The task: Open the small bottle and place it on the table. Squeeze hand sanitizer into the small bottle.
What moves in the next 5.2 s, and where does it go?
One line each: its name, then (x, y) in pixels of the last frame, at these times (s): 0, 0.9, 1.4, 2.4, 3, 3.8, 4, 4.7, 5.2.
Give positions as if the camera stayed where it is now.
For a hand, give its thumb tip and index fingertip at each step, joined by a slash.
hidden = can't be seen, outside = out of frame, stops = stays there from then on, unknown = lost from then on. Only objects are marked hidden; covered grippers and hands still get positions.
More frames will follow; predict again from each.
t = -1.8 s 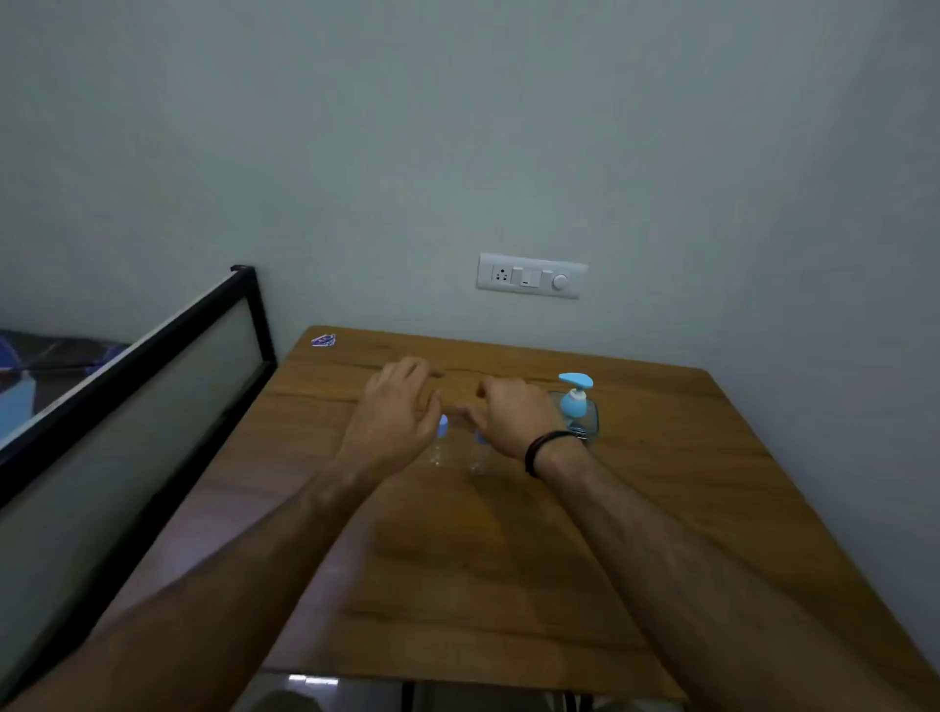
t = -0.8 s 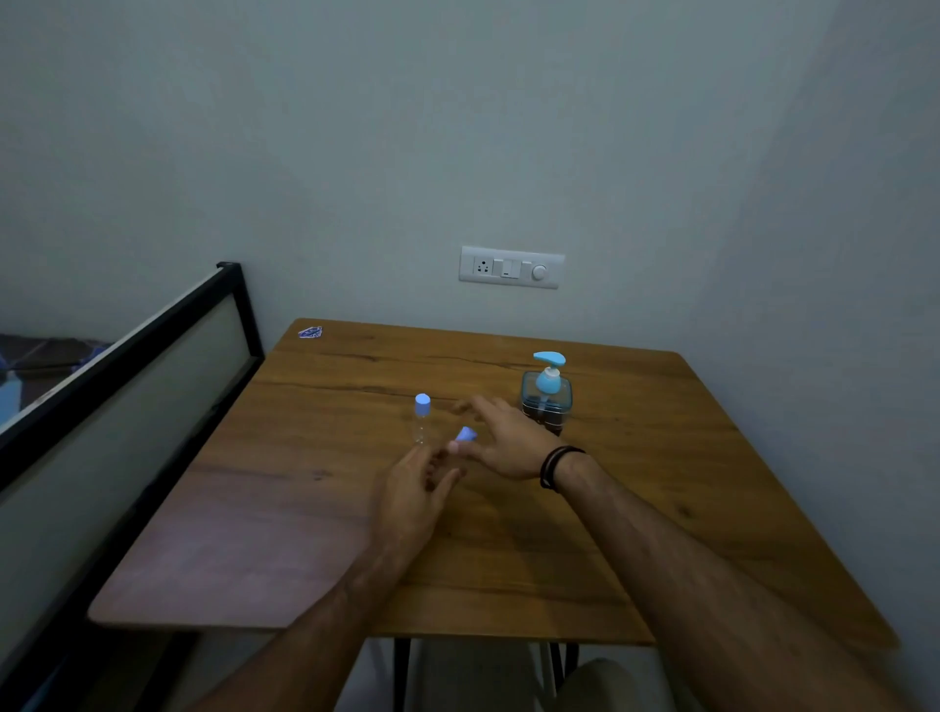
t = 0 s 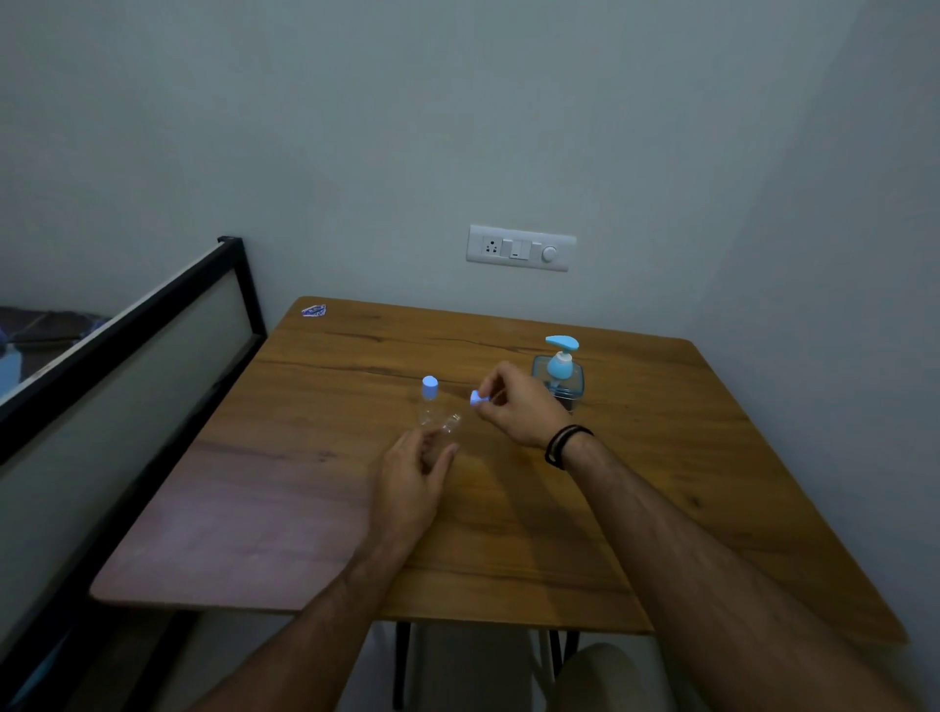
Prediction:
small clear plastic bottle: (439, 439) (424, 435) (429, 435) (463, 427) (511, 406) (505, 408) (504, 410) hidden hidden
small blue bottle cap: (476, 398) (456, 407) stops
hand sanitizer bottle with blue pump: (558, 382) (558, 382) (548, 396) (545, 444) (556, 447) stops
left hand: (454, 447)/(442, 431) (439, 438)/(427, 429) (443, 438)/(430, 433) (480, 436)/(473, 416) (527, 417)/(531, 395) (525, 407)/(524, 401) (525, 412)/(522, 403) (545, 407)/(534, 401) (531, 386)/(522, 397)
right hand: (479, 403)/(481, 390) (502, 356)/(500, 340) (575, 333)/(543, 358) (579, 362)/(539, 403) (564, 377)/(534, 403) (565, 371)/(537, 404) (563, 373)/(539, 404) (558, 371)/(537, 401) (561, 374)/(550, 399)

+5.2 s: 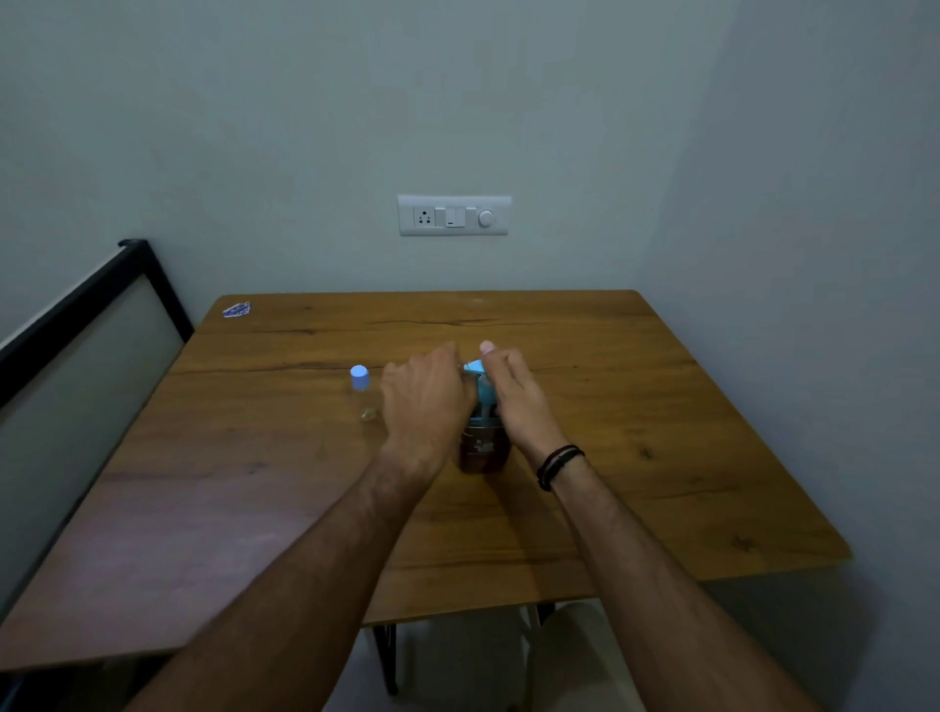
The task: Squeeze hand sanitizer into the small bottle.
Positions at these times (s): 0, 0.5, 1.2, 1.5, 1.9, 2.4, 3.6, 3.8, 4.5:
right hand: (486, 346)/(482, 373) (489, 344)/(485, 352) (486, 344)/(482, 352) (492, 339)/(483, 360) (489, 344)/(486, 346) stops

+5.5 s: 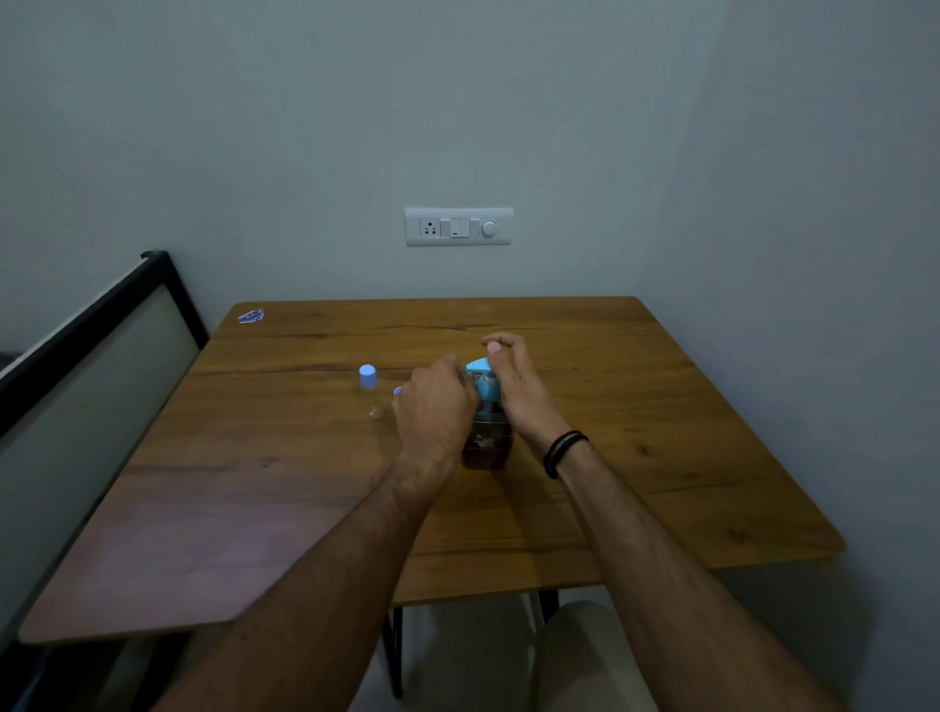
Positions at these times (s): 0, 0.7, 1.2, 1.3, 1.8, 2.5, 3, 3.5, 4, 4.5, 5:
right hand: (496, 343)/(485, 342) (487, 339)/(475, 341) (465, 317)/(463, 360) (467, 316)/(464, 361) (451, 324)/(460, 360) (436, 320)/(458, 352) (428, 307)/(455, 343) (434, 314)/(459, 349) (438, 308)/(460, 350) (433, 311)/(459, 346) (441, 309)/(462, 346)

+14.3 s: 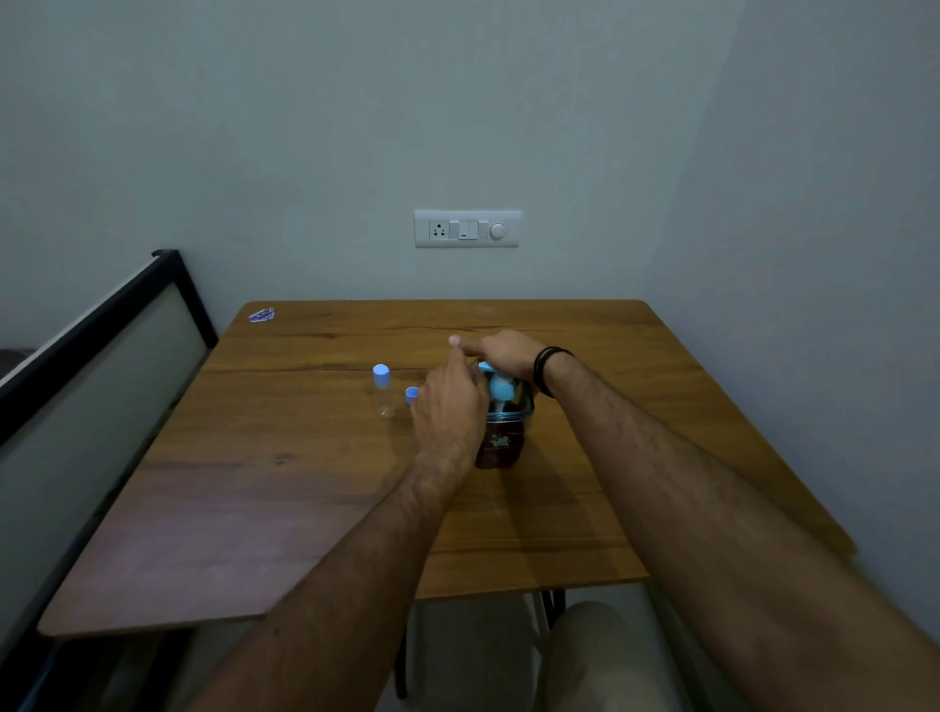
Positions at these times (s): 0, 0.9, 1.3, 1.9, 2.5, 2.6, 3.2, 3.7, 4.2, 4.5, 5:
right hand: (451, 332)/(474, 357) (447, 324)/(474, 354) (443, 321)/(471, 353) (449, 321)/(470, 352) (444, 318)/(470, 347) (450, 325)/(474, 352) (442, 315)/(470, 348) stops

